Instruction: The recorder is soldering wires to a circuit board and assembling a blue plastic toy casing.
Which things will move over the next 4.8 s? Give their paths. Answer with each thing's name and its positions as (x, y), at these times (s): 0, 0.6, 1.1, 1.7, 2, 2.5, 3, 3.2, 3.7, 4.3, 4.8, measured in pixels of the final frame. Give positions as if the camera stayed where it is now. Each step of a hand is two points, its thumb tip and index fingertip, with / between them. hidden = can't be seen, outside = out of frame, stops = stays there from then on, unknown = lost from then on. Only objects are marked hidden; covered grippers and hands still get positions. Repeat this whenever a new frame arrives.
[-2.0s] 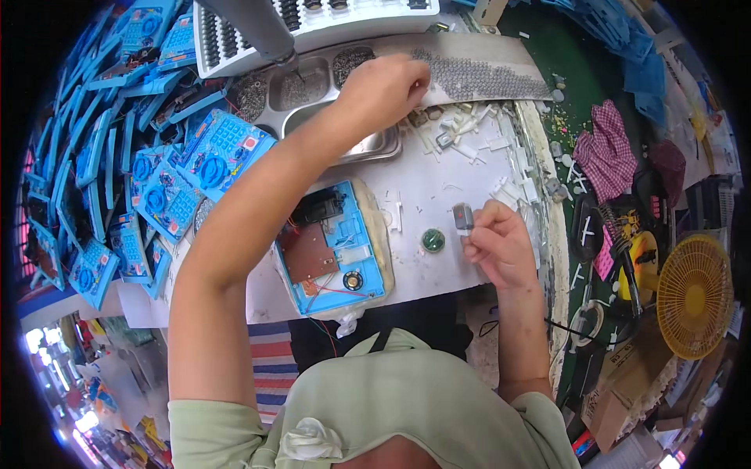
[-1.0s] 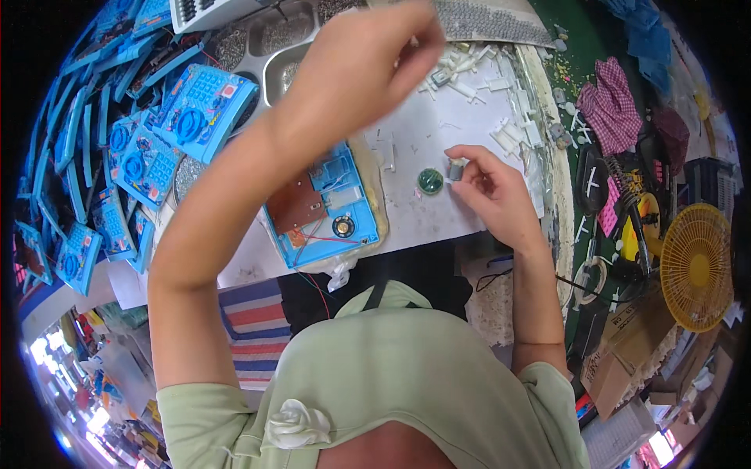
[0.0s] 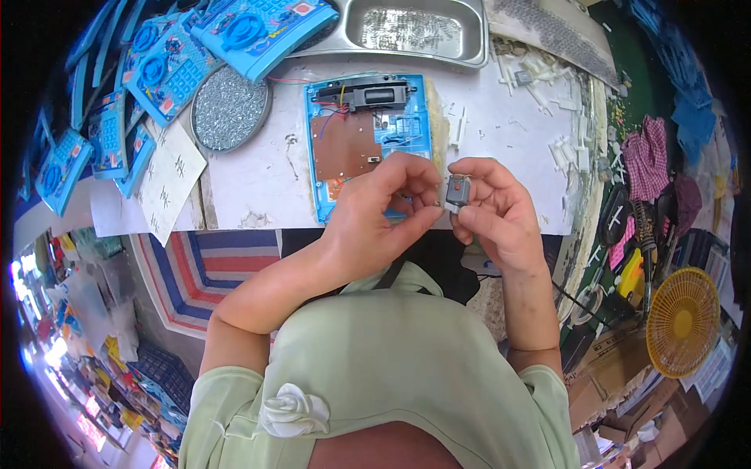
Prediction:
small silver motor: (458, 190) (439, 198) (424, 215) (468, 157) (464, 156) (458, 161) (453, 170) (479, 159) (441, 131) (415, 128) (410, 124)
left hand: (432, 211)/(433, 180) (413, 205)/(414, 193) (398, 215)/(396, 202) (397, 157)/(400, 137) (400, 162)/(405, 143) (413, 175)/(416, 156) (417, 182)/(420, 167) (408, 167)/(408, 148) (373, 183)/(382, 172) (342, 147)/(331, 135) (353, 128)/(345, 124)
right hand: (459, 211)/(449, 165) (434, 213)/(439, 177) (421, 226)/(426, 204) (463, 174)/(470, 147) (459, 172)/(467, 144) (449, 177)/(461, 152) (446, 183)/(457, 162) (470, 173)/(484, 147) (443, 143)/(448, 118) (425, 136)/(423, 116) (415, 133)/(410, 107)

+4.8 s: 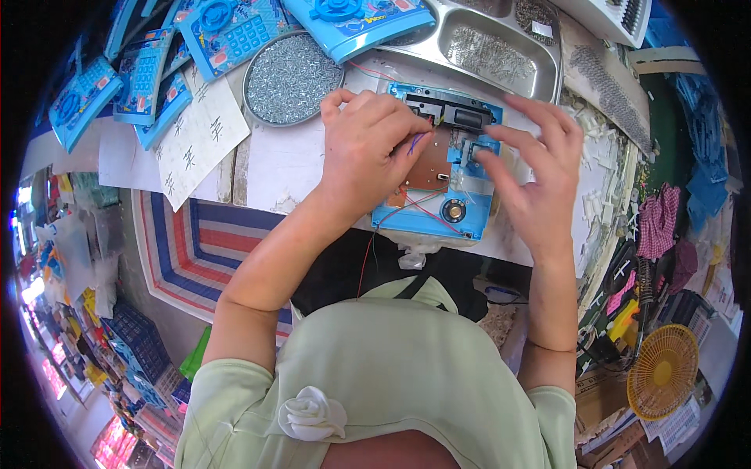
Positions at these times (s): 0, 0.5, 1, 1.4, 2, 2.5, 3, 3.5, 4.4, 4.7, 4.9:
left hand: (426, 139)/(421, 134) (416, 145)/(418, 138) (427, 150)/(427, 141) (437, 156)/(444, 144) (426, 140)/(424, 134) (426, 164)/(432, 155) (437, 145)/(445, 136) (434, 159)/(439, 148) (460, 145)/(469, 132) (456, 146)/(458, 138) (428, 137)/(432, 131)
right hand: (484, 161)/(488, 137) (448, 152)/(447, 138) (463, 157)/(464, 144) (463, 156)/(463, 145) (461, 136)/(459, 121) (459, 157)/(455, 144) (469, 157)/(473, 146) (451, 180)/(456, 171) (482, 151)/(490, 146) (481, 158)/(493, 154) (598, 241)/(606, 245)

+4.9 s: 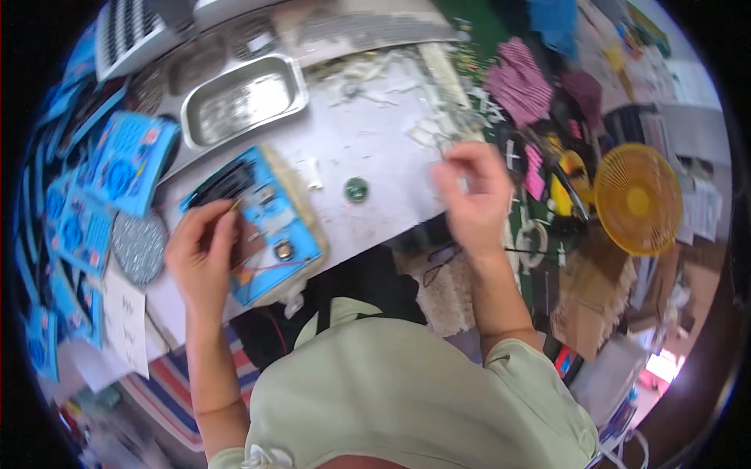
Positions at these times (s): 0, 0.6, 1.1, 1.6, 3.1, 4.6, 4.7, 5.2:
black-handled soldering iron: (570, 190) (588, 214) (368, 205) (348, 209) (362, 207) (358, 221) (358, 222) (362, 226)
left hand: (230, 215)/(230, 209) (252, 213)/(245, 208) (269, 199)/(262, 192) (269, 201)/(262, 191) (263, 204)/(260, 195) (270, 213)/(268, 200) stops
right hand: (437, 166)/(448, 162) (602, 239)/(596, 219) (367, 216)/(373, 187) (346, 222)/(350, 196) (355, 219)/(360, 193) (350, 234)/(355, 212) stops

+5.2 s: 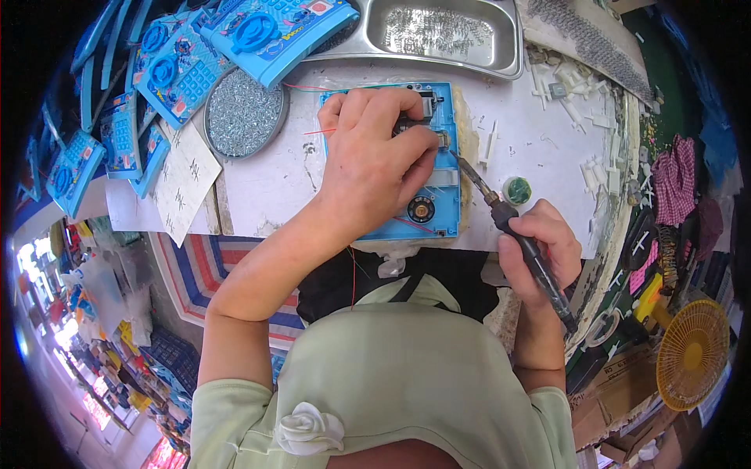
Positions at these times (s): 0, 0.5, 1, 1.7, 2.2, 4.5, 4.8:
black-handled soldering iron: (520, 237) (529, 236) (549, 219) (440, 113) (443, 91) (473, 206) (483, 210)
left hand: (420, 157)/(429, 146) (418, 158)/(425, 137) (352, 142)/(350, 130) (391, 121)/(392, 113) (392, 133)/(391, 120) (389, 135)/(376, 131) (389, 134)/(376, 133)
right hand: (496, 235)/(517, 221) (507, 234)/(528, 221) (531, 224)/(557, 203) (408, 151)/(420, 93) (406, 117)/(430, 61) (456, 202)/(459, 194) (465, 206)/(474, 194)

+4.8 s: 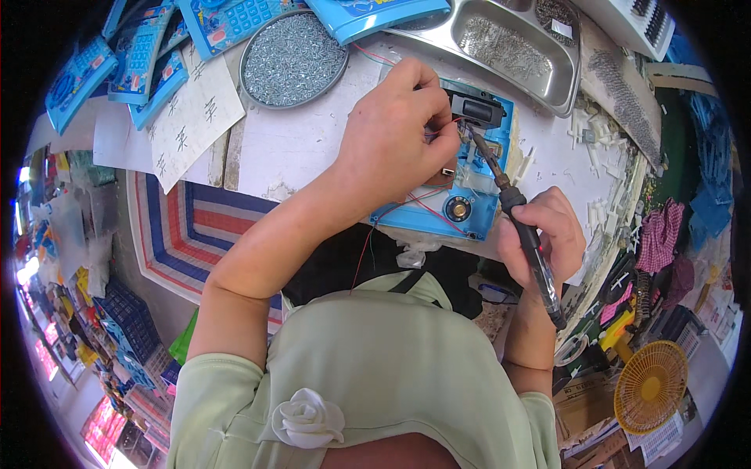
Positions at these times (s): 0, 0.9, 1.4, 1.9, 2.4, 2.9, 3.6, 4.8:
black-handled soldering iron: (521, 223) (527, 217) (520, 210) (521, 209) (521, 209) (544, 232) (554, 231) (567, 257)
left hand: (448, 129)/(435, 124) (450, 129)/(436, 124) (450, 127)/(437, 122) (446, 124)/(437, 119) (451, 126)/(436, 124) (451, 127)/(435, 125) (444, 128)/(438, 119) (448, 191)/(454, 184)
right hand: (501, 215)/(520, 207) (508, 211)/(527, 202) (501, 203)/(518, 192) (501, 200)/(520, 191) (500, 203)/(521, 191) (520, 227)/(550, 216) (536, 228)/(564, 220) (562, 261)/(573, 246)

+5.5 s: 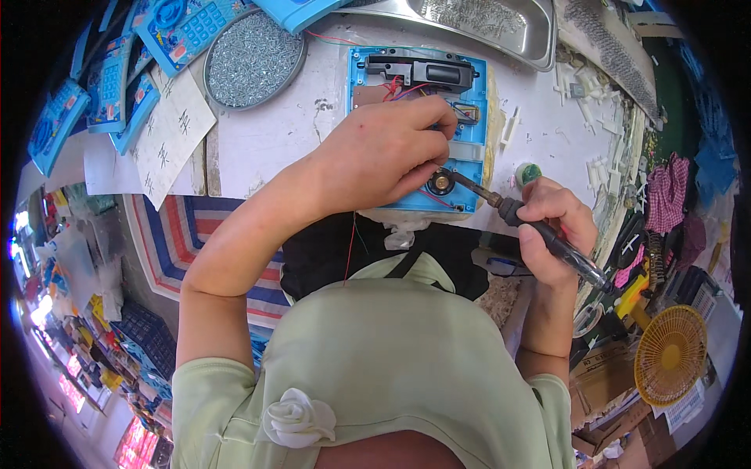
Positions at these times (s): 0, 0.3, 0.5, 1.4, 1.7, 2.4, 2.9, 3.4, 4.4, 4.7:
black-handled soldering iron: (528, 225) (526, 226) (532, 231) (546, 233) (546, 234) (532, 232) (534, 234) (626, 317) (647, 323) (648, 317)
left hand: (430, 168)/(432, 161) (431, 168)/(433, 161) (429, 168)/(433, 160) (431, 174)/(438, 163) (429, 171)/(436, 164) (428, 175)/(427, 166) (423, 175)/(425, 165) (412, 162)/(422, 154) (393, 165)/(421, 146) (395, 165)/(422, 149)
right hand: (517, 230)/(526, 212) (513, 231)/(522, 214) (517, 234)/(528, 221) (535, 235)/(546, 221) (533, 237)/(545, 221) (517, 231)/(528, 217) (517, 231)/(528, 214) (629, 320)/(636, 318) (646, 344)/(647, 341) (649, 325)/(652, 324)

